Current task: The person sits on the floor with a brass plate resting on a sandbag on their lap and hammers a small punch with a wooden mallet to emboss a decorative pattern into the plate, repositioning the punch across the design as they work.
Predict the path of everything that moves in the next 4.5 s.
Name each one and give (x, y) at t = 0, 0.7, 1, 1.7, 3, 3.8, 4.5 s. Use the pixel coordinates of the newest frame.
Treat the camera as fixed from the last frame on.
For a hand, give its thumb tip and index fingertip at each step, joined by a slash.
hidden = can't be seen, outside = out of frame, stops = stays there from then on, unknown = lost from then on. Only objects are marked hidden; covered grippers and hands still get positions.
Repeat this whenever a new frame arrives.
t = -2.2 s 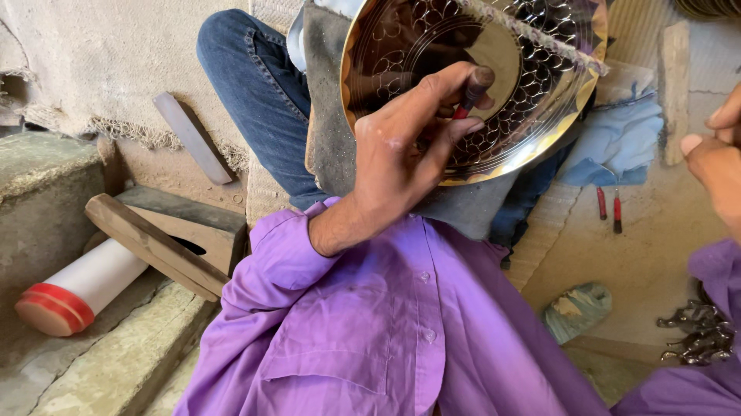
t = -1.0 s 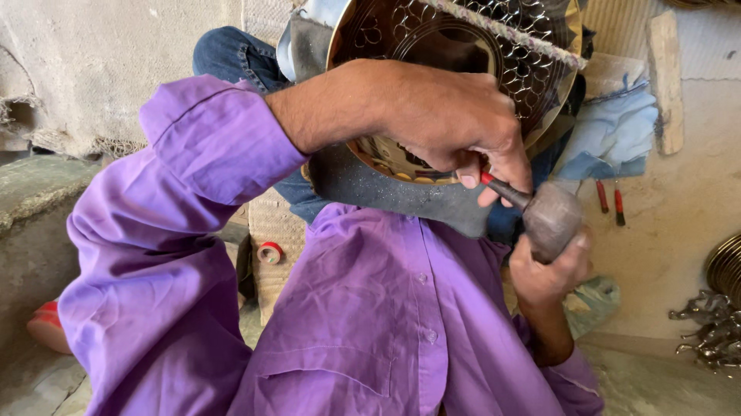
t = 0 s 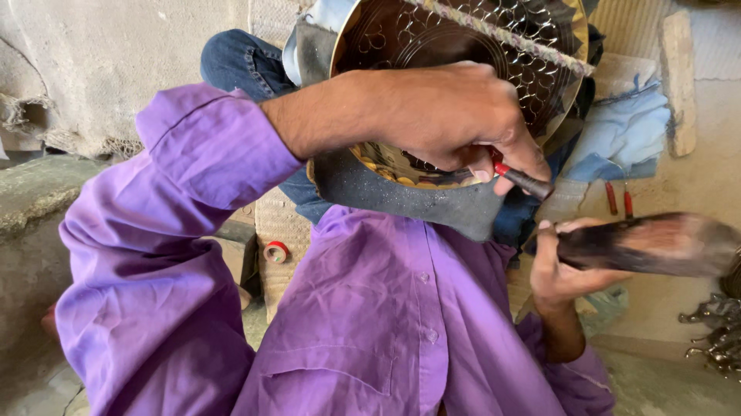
small metal punch with red band: (518, 178) (517, 157) (502, 120) (436, 101) (499, 132) (511, 168) (485, 114)
dark wooden mallet: (643, 245) (592, 180) (663, 121) (580, 55) (607, 130) (576, 200) (658, 104)
left hand: (481, 184)/(547, 191) (493, 163)/(551, 143) (486, 138)/(526, 100) (450, 118)/(429, 83) (488, 152)/(521, 100) (478, 176)/(541, 155) (461, 136)/(490, 87)
right hand: (556, 223)/(630, 243) (580, 213)/(692, 205) (599, 188)/(687, 148) (637, 123)/(628, 55) (612, 200)/(651, 126) (554, 220)/(616, 212) (602, 173)/(665, 90)

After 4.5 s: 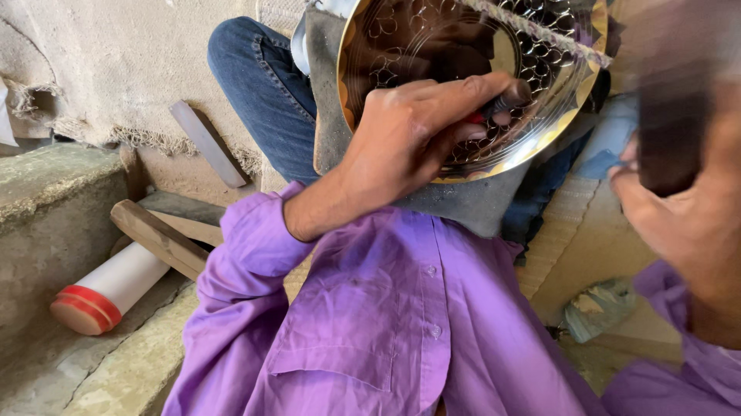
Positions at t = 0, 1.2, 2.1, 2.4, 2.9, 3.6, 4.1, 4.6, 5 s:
small metal punch with red band: (496, 106) (473, 97) (442, 98) (457, 98) (482, 115) (492, 190) (467, 103) (481, 121) (493, 166)
dark wooden mallet: (675, 98) (650, 91) (671, 60) (598, 64) (620, 101) (558, 214) (627, 141) (613, 122) (590, 192)
left hand: (470, 129)/(502, 78) (463, 130)/(475, 67) (449, 124)/(440, 77) (460, 131)/(455, 78) (471, 143)/(492, 90) (461, 195)/(532, 187) (454, 135)/(467, 72) (463, 148)/(501, 91) (463, 184)/(529, 153)
right hand: (614, 169)/(683, 84) (633, 177)/(698, 84) (636, 126)/(627, 56) (647, 135)/(651, 49) (614, 176)/(648, 134) (533, 221)/(597, 209) (536, 185)/(619, 157) (581, 202)/(641, 131) (529, 228)/(587, 194)

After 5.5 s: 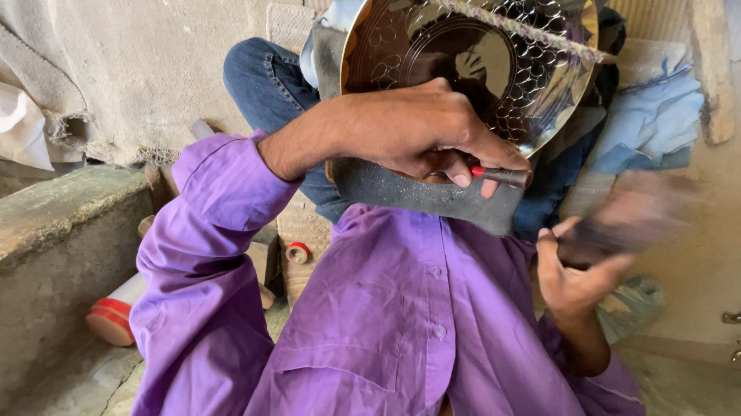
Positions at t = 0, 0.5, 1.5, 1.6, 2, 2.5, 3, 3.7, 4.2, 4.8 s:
small metal punch with red band: (496, 174) (502, 146) (414, 120) (415, 110) (450, 109) (444, 103) (450, 98) (486, 137) (494, 160) (485, 149)
dark wooden mallet: (619, 225) (646, 227) (532, 93) (552, 58) (613, 64) (563, 81) (589, 89) (614, 147) (574, 190) (559, 179)
left hand: (462, 189)/(535, 162) (474, 163)/(532, 124) (427, 126)/(409, 89) (427, 128)/(407, 90) (447, 135)/(449, 93) (446, 132)/(442, 84) (454, 131)/(454, 78) (468, 165)/(515, 114) (463, 181)/(528, 152) (461, 169)/(519, 134)
right hand: (554, 225)/(641, 210) (577, 226)/(708, 222) (652, 139)/(625, 38) (655, 127)/(611, 27) (652, 136)/(661, 58) (641, 143)/(610, 50) (627, 166)/(645, 75) (570, 209)/(625, 159) (522, 236)/(597, 199) (536, 224)/(602, 173)

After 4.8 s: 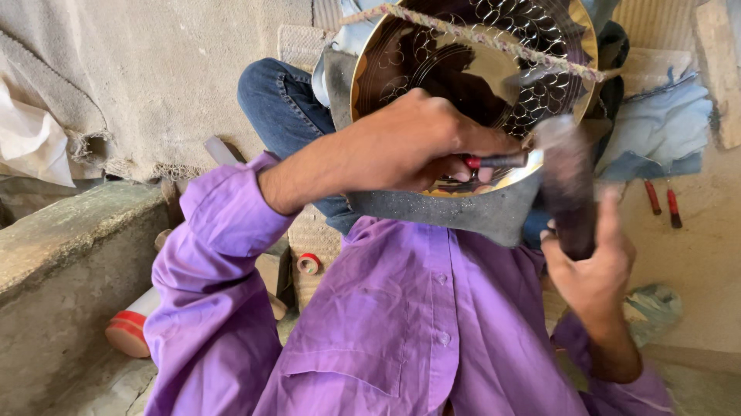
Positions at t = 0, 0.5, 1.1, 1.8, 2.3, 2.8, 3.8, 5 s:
small metal punch with red band: (492, 161) (435, 111) (488, 145) (482, 191) (487, 186) (474, 127) (480, 153) (479, 176)
dark wooden mallet: (567, 187) (602, 84) (684, 176) (538, 216) (551, 216) (596, 153) (557, 178) (544, 213)
left hand: (469, 180)/(526, 145) (437, 137)/(433, 93) (464, 165)/(510, 121) (456, 203)/(512, 193) (455, 200)/(522, 186) (448, 150)/(492, 103) (455, 169)/(509, 132) (451, 190)/(510, 179)
right hand: (546, 232)/(611, 181) (606, 164)/(621, 63) (603, 206)/(645, 183) (526, 244)/(576, 225) (530, 244)/(609, 227) (571, 209)/(632, 157) (558, 222)/(615, 177) (523, 246)/(589, 226)

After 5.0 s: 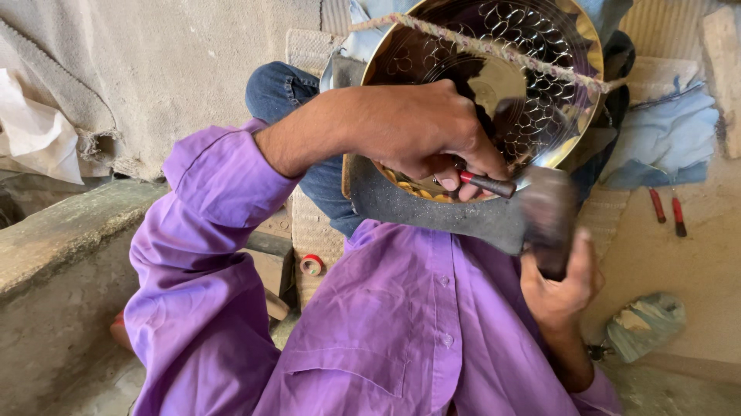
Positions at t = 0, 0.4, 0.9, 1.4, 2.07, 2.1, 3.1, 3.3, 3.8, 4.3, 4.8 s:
small metal punch with red band: (483, 181) (484, 146) (417, 111) (486, 128) (488, 181) (489, 181) (428, 103) (418, 112) (403, 109) (434, 91) (417, 100)
dark wooden mallet: (548, 220) (559, 178) (587, 86) (611, 164) (627, 264) (615, 249) (600, 91) (560, 84) (716, 80) (593, 81) (550, 70)
left hand: (455, 195)/(514, 186) (463, 160)/(509, 125) (424, 132)/(418, 93) (465, 152)/(513, 94) (454, 190)/(510, 189) (453, 191)/(506, 191) (426, 125)/(425, 86) (423, 128)/(410, 90) (419, 121)/(390, 84) (430, 117)/(427, 74) (422, 120)/(413, 82)
right hand: (526, 252)/(593, 233) (564, 227)/(626, 179) (630, 163)/(637, 72) (571, 217)/(643, 171) (542, 248)/(631, 253) (539, 247)/(617, 247) (605, 162)/(637, 84) (627, 157)/(608, 74) (651, 135)/(636, 52) (655, 140)/(658, 58) (639, 150)/(602, 72)

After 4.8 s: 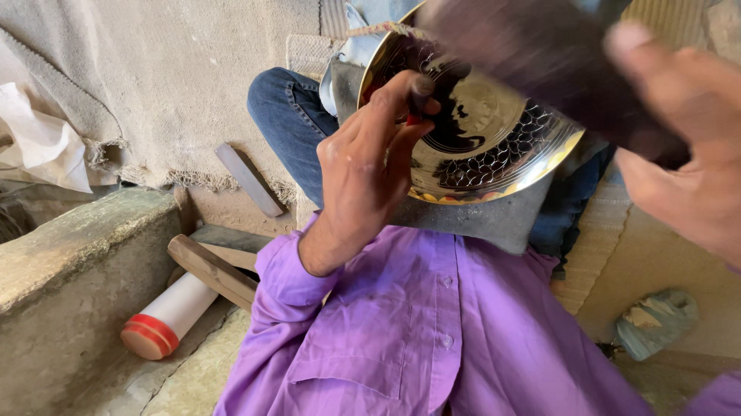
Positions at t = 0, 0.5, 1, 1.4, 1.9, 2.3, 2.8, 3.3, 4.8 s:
small metal punch with red band: (417, 102) (394, 103) (419, 111) (458, 102) (493, 142) (489, 138) (490, 115) (498, 146) (413, 93)
dark wooden mallet: (550, 67) (562, 54) (526, 78) (611, 78) (663, 213) (571, 165) (585, 155) (639, 181) (607, 54)
left hand: (422, 121)/(413, 84) (416, 116)/(382, 84) (431, 115)/(416, 72) (445, 125)/(454, 81) (459, 152)/(527, 125) (465, 151)/(525, 124) (459, 143)/(516, 97) (467, 161)/(533, 130) (430, 112)/(407, 75)
right hand: (643, 145)/(603, 68) (651, 117)/(570, 89) (638, 126)/(600, 46) (640, 169)/(622, 85) (591, 216)/(706, 186) (569, 214)/(643, 165) (565, 217)/(633, 160) (569, 231)/(649, 201) (643, 124)/(632, 46)

